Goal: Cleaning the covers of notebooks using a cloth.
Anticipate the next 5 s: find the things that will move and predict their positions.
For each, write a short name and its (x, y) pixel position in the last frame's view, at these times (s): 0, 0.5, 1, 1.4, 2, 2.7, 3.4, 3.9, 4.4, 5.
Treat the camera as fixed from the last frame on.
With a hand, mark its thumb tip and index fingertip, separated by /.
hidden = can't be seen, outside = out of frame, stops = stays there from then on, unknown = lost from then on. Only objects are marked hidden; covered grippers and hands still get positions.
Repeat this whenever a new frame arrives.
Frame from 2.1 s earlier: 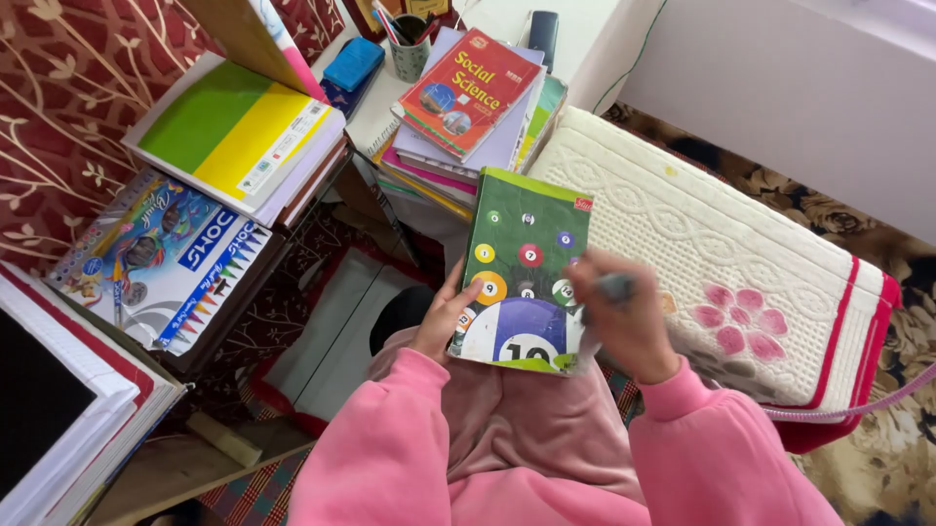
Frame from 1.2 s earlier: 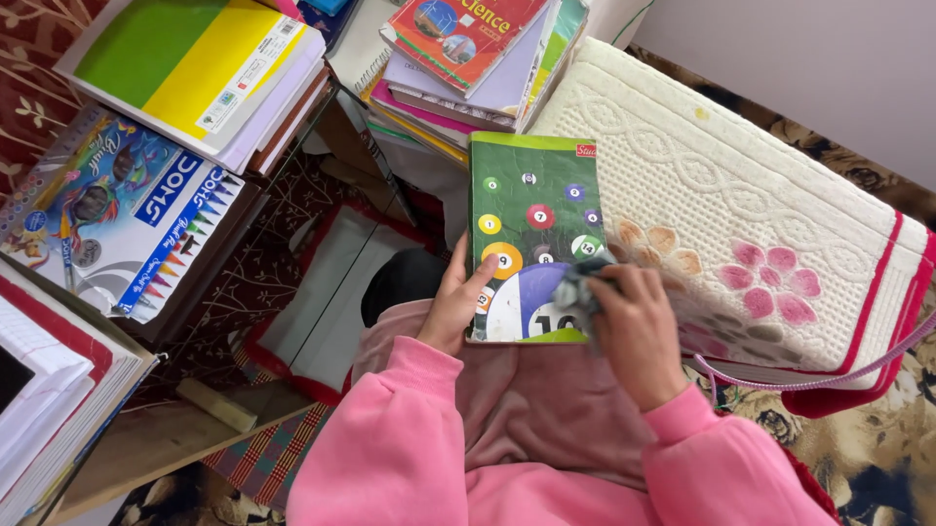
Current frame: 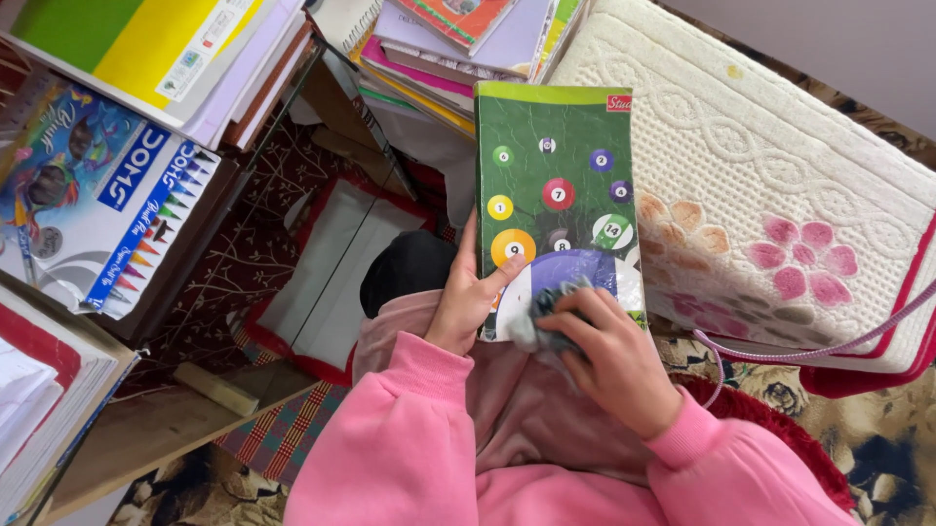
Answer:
grey cleaning cloth: (548, 319) (571, 240) (610, 283) (538, 286) (528, 253) (530, 239) (542, 239) (588, 264) (520, 284) (507, 238)
left hand: (522, 253)/(483, 195) (521, 252)/(484, 193) (522, 234)/(509, 201) (502, 227)/(500, 206) (480, 224)/(484, 213) (480, 221)/(490, 208) (490, 222)/(498, 203) (497, 220)/(505, 202) (476, 218)/(482, 215) (498, 217)/(507, 213)
right hand: (561, 350)/(541, 328) (589, 246)/(579, 232) (630, 295)/(621, 270) (537, 334)/(500, 309) (477, 321)/(483, 259) (501, 298)/(489, 244) (533, 276)/(511, 235) (591, 294)/(575, 243) (516, 348)/(494, 297) (476, 308)/(478, 247)

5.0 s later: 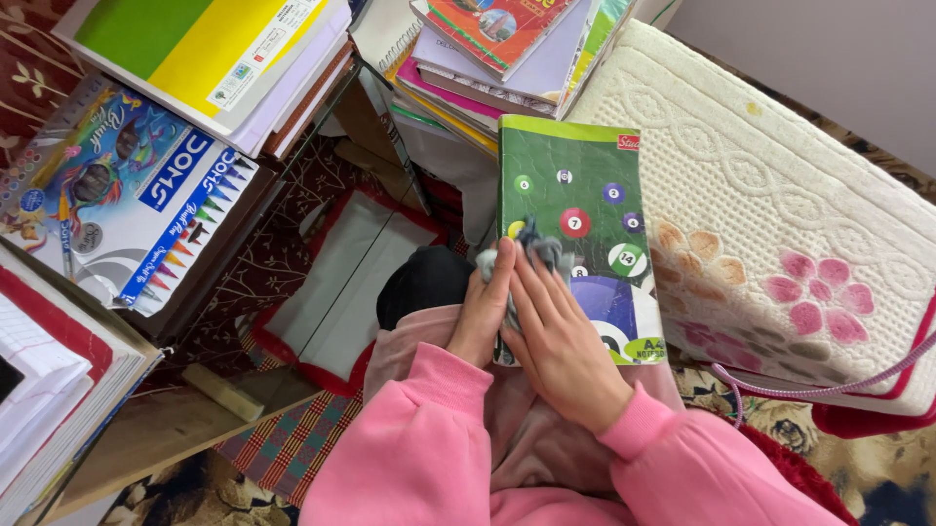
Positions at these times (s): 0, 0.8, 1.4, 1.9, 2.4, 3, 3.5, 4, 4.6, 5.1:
grey cleaning cloth: (532, 259) (527, 321) (532, 304) (581, 290) (535, 344) (519, 343) (575, 284) (578, 332) (565, 343) (563, 316)
left hand: (524, 237)/(530, 234) (512, 242)/(528, 249) (513, 246)/(521, 227) (541, 257)/(532, 231) (529, 252)/(527, 232) (529, 248)/(528, 231) (544, 259)/(535, 238) (533, 253)/(531, 229) (531, 253)/(527, 227) (539, 261)/(525, 233)
right hand: (497, 326)/(503, 265) (530, 333)/(517, 320) (521, 290)/(524, 281) (595, 279)/(597, 269) (547, 343)/(544, 332) (529, 328)/(525, 330) (587, 256)/(585, 247) (590, 313)/(589, 306) (576, 352)/(572, 336) (568, 317)/(561, 305)

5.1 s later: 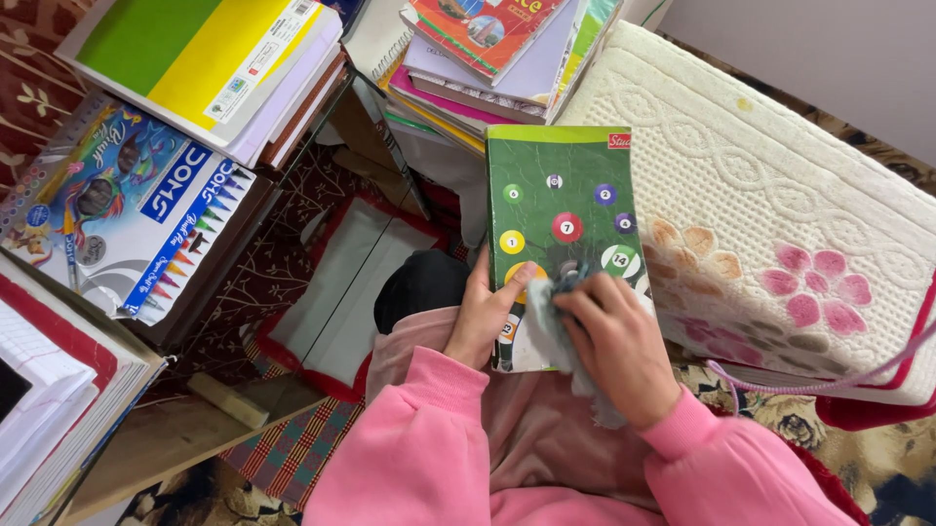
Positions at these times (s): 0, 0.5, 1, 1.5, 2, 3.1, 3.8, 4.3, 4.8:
grey cleaning cloth: (559, 314) (614, 268) (581, 331) (539, 257) (568, 224) (565, 289) (565, 285) (554, 231) (586, 244)
right hand: (564, 315)/(556, 304) (622, 241)/(621, 227) (597, 318)/(588, 306) (553, 284)/(535, 261) (557, 242)/(575, 190) (547, 344)/(550, 284) (544, 349)/(547, 310) (526, 277)/(553, 206) (563, 272)/(581, 209)

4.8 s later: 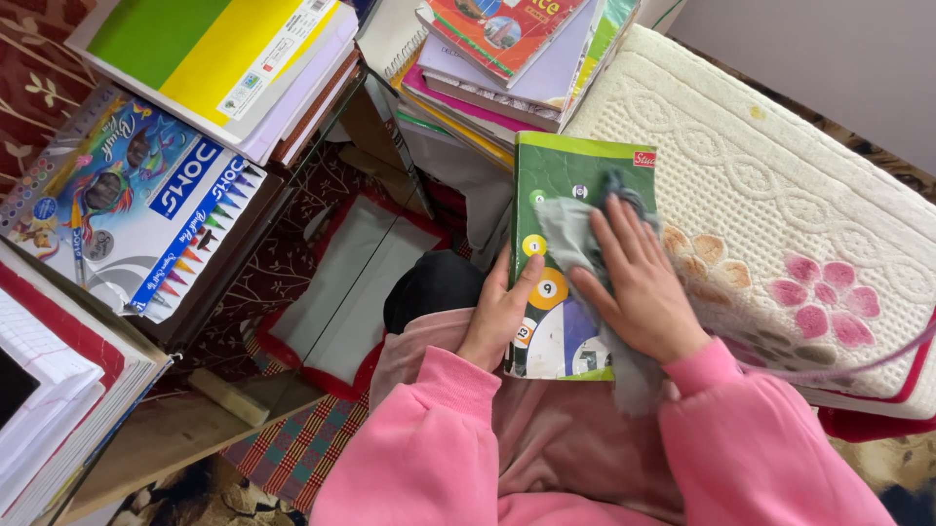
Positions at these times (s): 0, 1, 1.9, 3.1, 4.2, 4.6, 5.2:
green notebook with billiard ball cover: (588, 257) (588, 261) (596, 264) (601, 270) (606, 273) (597, 272) (606, 275)
grey cleaning cloth: (597, 248) (546, 265) (567, 265) (548, 201) (629, 232) (568, 242) (653, 188)
left hand: (543, 254)/(539, 225) (541, 252)/(533, 226) (555, 267)/(537, 226) (560, 278)/(548, 243) (572, 277)/(556, 232) (564, 277)/(549, 236) (562, 276)/(548, 231)
right hand: (573, 276)/(593, 214) (533, 327)/(518, 273) (564, 323)/(544, 270) (549, 246)/(535, 185) (608, 276)/(633, 216) (554, 288)/(557, 225) (645, 224)/(657, 176)

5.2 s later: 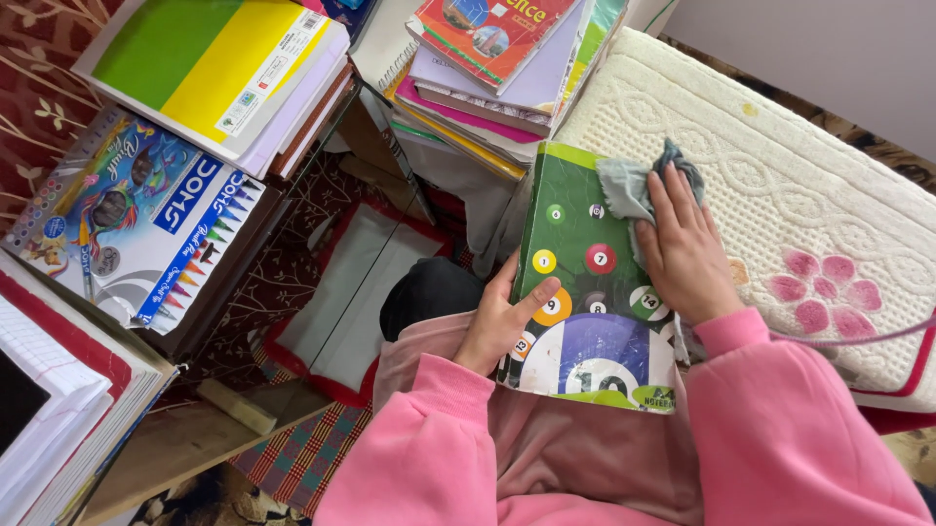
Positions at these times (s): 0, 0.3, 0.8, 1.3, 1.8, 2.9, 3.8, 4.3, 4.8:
green notebook with billiard ball cover: (600, 276) (596, 276) (590, 276) (593, 276) (587, 276) (573, 261) (574, 260) stops
grey cleaning cloth: (645, 188) (621, 248) (569, 298) (635, 216) (582, 300) (583, 241) (589, 322) (568, 297) (581, 345)
left hand: (556, 278)/(542, 234) (556, 277)/(543, 235) (538, 274)/(538, 247) (535, 264)/(534, 236) (516, 255)/(539, 241) (514, 252)/(521, 228) (511, 249)/(512, 225) (528, 254)/(517, 223) (513, 247)/(513, 224)
right hand: (639, 224)/(649, 176) (605, 288)/(618, 235) (528, 354)/(519, 301) (621, 260)/(637, 205) (537, 365)/(552, 284) (562, 275)/(570, 220) (521, 321)/(508, 297) (561, 302)/(558, 277) (558, 359)/(563, 351)

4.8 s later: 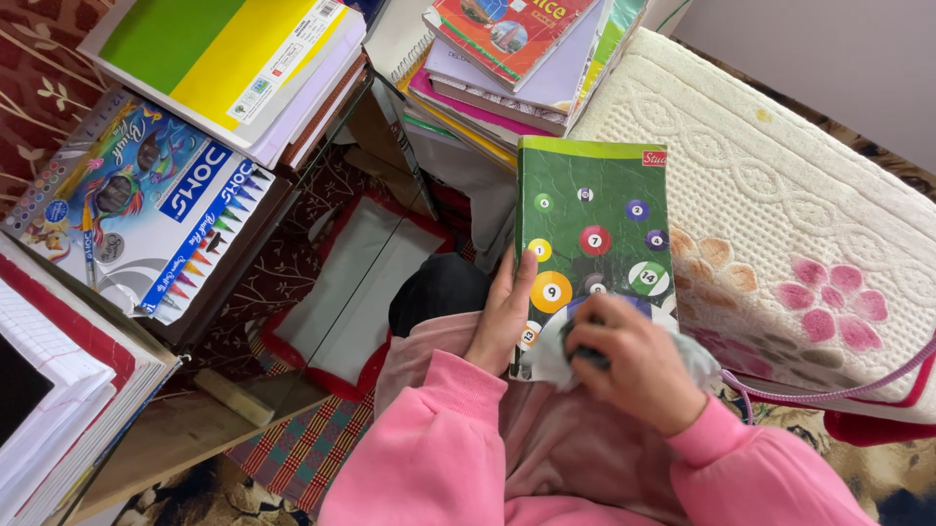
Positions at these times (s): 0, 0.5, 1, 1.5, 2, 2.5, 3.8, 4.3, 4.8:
green notebook with billiard ball cover: (594, 259) (590, 260) (600, 254) (574, 253) (559, 240) (558, 243) (576, 243) stops
grey cleaning cloth: (592, 348) (597, 332) (599, 260) (572, 336) (564, 347) (552, 324) (572, 281) (609, 349) (560, 272)
left hand: (527, 246)/(526, 222) (508, 253)/(515, 245) (543, 238)/(544, 214) (497, 252)/(490, 243) (515, 255)/(496, 222) (498, 250)/(496, 229) (522, 249)/(509, 221) (550, 269)/(519, 230) (544, 263)/(518, 226)
right hand: (568, 360)/(574, 352) (541, 357)/(537, 348) (585, 282)/(558, 265) (529, 375)/(517, 342) (488, 398)/(517, 332) (500, 393)/(505, 331) (571, 289)/(572, 269) (601, 347)/(606, 338) (550, 297)/(558, 298)

